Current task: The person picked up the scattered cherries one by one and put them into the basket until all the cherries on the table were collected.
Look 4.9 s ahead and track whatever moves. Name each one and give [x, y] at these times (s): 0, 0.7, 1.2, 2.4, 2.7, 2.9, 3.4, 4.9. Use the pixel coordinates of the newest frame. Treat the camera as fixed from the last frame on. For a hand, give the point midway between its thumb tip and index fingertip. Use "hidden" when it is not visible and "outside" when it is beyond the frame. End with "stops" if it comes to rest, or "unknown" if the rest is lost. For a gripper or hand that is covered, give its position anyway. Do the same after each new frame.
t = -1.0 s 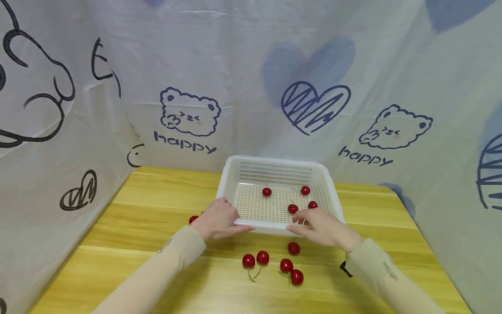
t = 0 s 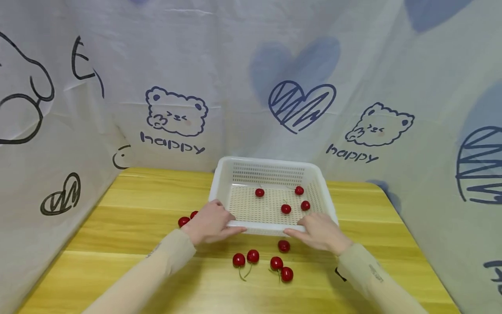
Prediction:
red cherry: hidden [177, 249] [177, 249] [177, 251] [178, 251] [176, 251] [174, 251] [212, 188]
left hand: [241, 223] [188, 199] [184, 228] [184, 252] [181, 253] [180, 252] [177, 253] [213, 193]

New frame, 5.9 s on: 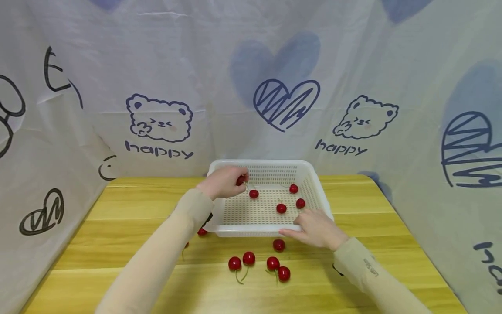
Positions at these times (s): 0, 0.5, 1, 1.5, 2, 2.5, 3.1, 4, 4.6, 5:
red cherry: [241, 180] [244, 179] [250, 179] [229, 208] stops
left hand: [243, 184] [245, 183] [250, 184] [244, 185] [237, 176] [210, 173] [186, 204] [189, 233] [191, 238] [191, 244]

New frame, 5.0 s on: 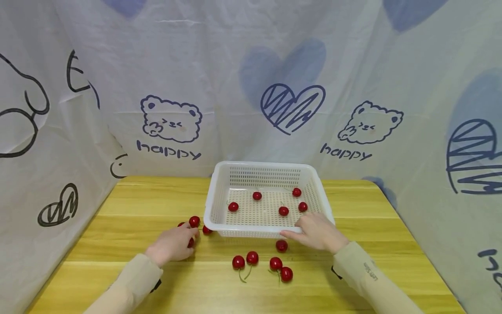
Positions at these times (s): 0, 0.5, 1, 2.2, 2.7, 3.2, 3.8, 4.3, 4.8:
red cherry: [191, 242] [193, 246] [190, 246] [183, 209] [205, 182] [240, 170] [255, 177] [265, 208] [265, 208]
left hand: [196, 241] [192, 245] [188, 247] [186, 214] [208, 189] [236, 178] [248, 186] [249, 188] [245, 185]

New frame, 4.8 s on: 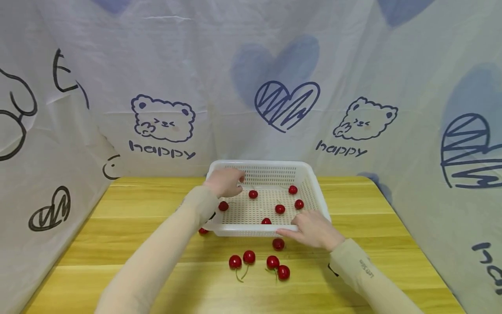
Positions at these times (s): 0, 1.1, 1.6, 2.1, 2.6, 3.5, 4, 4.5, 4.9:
red cherry: [178, 229] [178, 229] [178, 229] [178, 229] [178, 229] [177, 235] [176, 240] [174, 240] [171, 234]
left hand: [241, 184] [207, 181] [190, 185] [185, 204] [184, 223] [183, 236] [179, 241] [177, 241] [175, 238]

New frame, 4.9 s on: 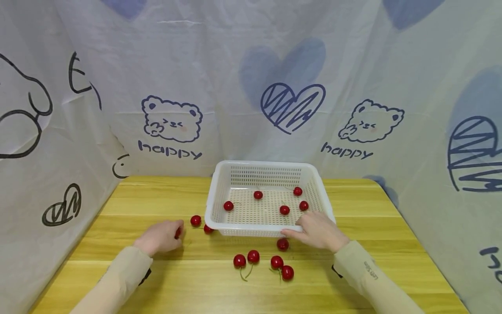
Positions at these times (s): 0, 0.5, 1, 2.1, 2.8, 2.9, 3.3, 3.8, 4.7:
red cherry: [178, 232] [178, 221] [184, 204] [238, 175] [253, 173] [253, 174] [251, 177] [250, 198] [250, 198]
left hand: [181, 236] [180, 225] [187, 210] [236, 180] [252, 178] [253, 178] [253, 178] [250, 184] [232, 178]

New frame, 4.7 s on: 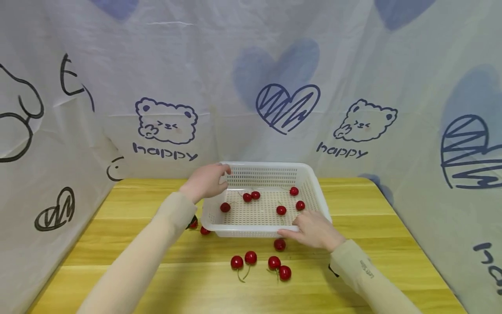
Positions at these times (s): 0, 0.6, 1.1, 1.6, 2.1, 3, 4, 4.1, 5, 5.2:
red cherry: [193, 223] [193, 223] [193, 223] [192, 223] [190, 225] [184, 230] [181, 228] [180, 224] [197, 200] [204, 198]
left hand: [228, 179] [205, 175] [194, 196] [199, 216] [195, 225] [187, 232] [184, 230] [184, 227] [200, 203] [209, 201]

